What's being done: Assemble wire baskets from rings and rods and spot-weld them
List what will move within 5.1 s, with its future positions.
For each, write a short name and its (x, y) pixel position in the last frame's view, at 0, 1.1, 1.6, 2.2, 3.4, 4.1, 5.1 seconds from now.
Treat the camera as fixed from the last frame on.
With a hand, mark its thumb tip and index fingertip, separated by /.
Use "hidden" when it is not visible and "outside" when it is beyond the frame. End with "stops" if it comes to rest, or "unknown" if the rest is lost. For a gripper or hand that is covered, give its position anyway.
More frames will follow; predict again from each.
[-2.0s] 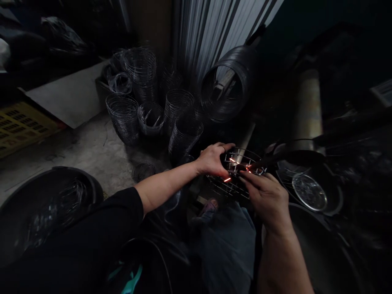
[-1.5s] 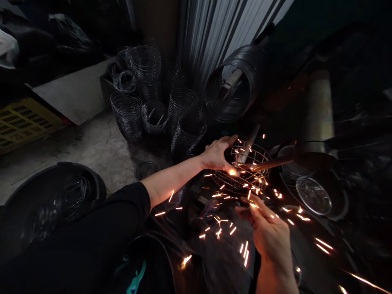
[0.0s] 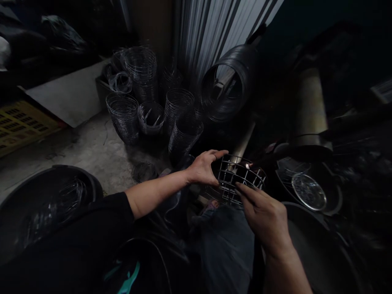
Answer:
round wire basket: (239, 180) (241, 167) (219, 189) (229, 191) (240, 169) (221, 188) (234, 185)
left hand: (222, 187)/(229, 152) (225, 174)/(227, 138) (207, 192)/(209, 156) (219, 201)/(224, 162) (236, 170)/(231, 139) (202, 193)/(208, 156) (220, 192)/(228, 157)

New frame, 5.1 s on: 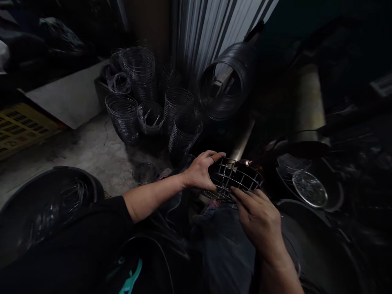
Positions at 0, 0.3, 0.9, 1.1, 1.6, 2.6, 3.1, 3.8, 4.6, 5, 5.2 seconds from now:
round wire basket: (234, 183) (238, 176) (237, 172) (240, 170) (237, 165) (234, 185) (238, 176) (240, 170) (235, 167) stops
left hand: (220, 190)/(228, 155) (224, 184)/(229, 149) (227, 174)/(232, 143) (228, 172)/(233, 141) (220, 171)/(214, 146) (227, 193)/(231, 156) (232, 183)/(235, 149) (235, 158)/(230, 139) (218, 174)/(212, 150) (219, 173)/(213, 147) (220, 172)/(215, 147)
right hand: (239, 196)/(230, 189) (241, 187)/(235, 181) (245, 174)/(241, 170) (260, 182)/(266, 171) (226, 217)/(228, 197) (236, 196)/(229, 189) (240, 184)/(235, 179) (246, 195)/(248, 182) (216, 217)/(218, 201) (209, 217)/(212, 203) (207, 217)/(209, 206)

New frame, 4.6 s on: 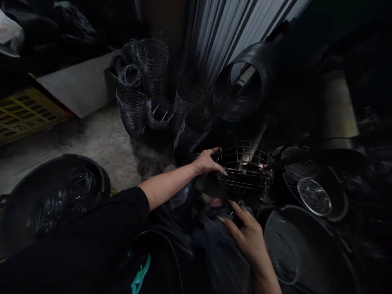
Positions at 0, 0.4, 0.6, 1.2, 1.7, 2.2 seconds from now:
round wire basket: (245, 169) (246, 167) (246, 167) (228, 199) (244, 190) (252, 178)
left hand: (228, 175)/(222, 150) (229, 173)/(223, 147) (230, 173)/(225, 147) (220, 210)/(232, 171) (237, 201)/(246, 164) (241, 184)/(253, 151)
right hand: (223, 216)/(226, 201) (216, 215)/(218, 202) (214, 215)/(215, 204) (226, 209)/(221, 205) (245, 203)/(237, 195) (253, 186)/(248, 180)

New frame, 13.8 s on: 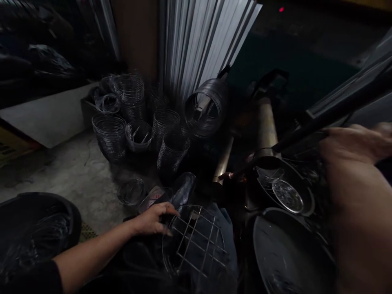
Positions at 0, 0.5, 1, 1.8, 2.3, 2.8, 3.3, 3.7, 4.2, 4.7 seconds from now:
round wire basket: (196, 243) (194, 266) (195, 266) (197, 260) (197, 265) (194, 270) (196, 277) (196, 270) (194, 276) (195, 274)
thin wire ring: hidden hidden (194, 276) (197, 261) (197, 268) (195, 271) (195, 276) (195, 270) (194, 276) (195, 272)
left hand: (172, 235)/(179, 216) (168, 251)/(177, 226) (160, 242)/(176, 219) (178, 228)/(191, 201) (159, 255)/(190, 211) (170, 235)/(186, 208) (181, 226)/(197, 201) (177, 229)/(197, 205) (163, 258)/(196, 218) (161, 271)/(197, 218)

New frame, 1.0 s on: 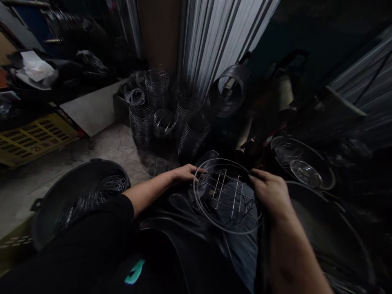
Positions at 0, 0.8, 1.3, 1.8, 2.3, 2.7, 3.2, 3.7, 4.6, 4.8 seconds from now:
round wire basket: (227, 194) (227, 196) (227, 198) (226, 198) (229, 198) (228, 197) (228, 198) (227, 199) (229, 204) (229, 204)
thin wire ring: (228, 196) (225, 200) (226, 202) (225, 202) (227, 202) (226, 201) (226, 202) (226, 201) (240, 180) (234, 197)
left hand: (199, 183)/(207, 172) (209, 178)/(217, 163) (199, 191)/(218, 167) (205, 179)/(215, 165) (212, 175)/(223, 160) (210, 177)/(224, 163) (204, 188)/(225, 167) (203, 196)/(225, 168) (217, 161)/(219, 138) (219, 171)/(216, 143)

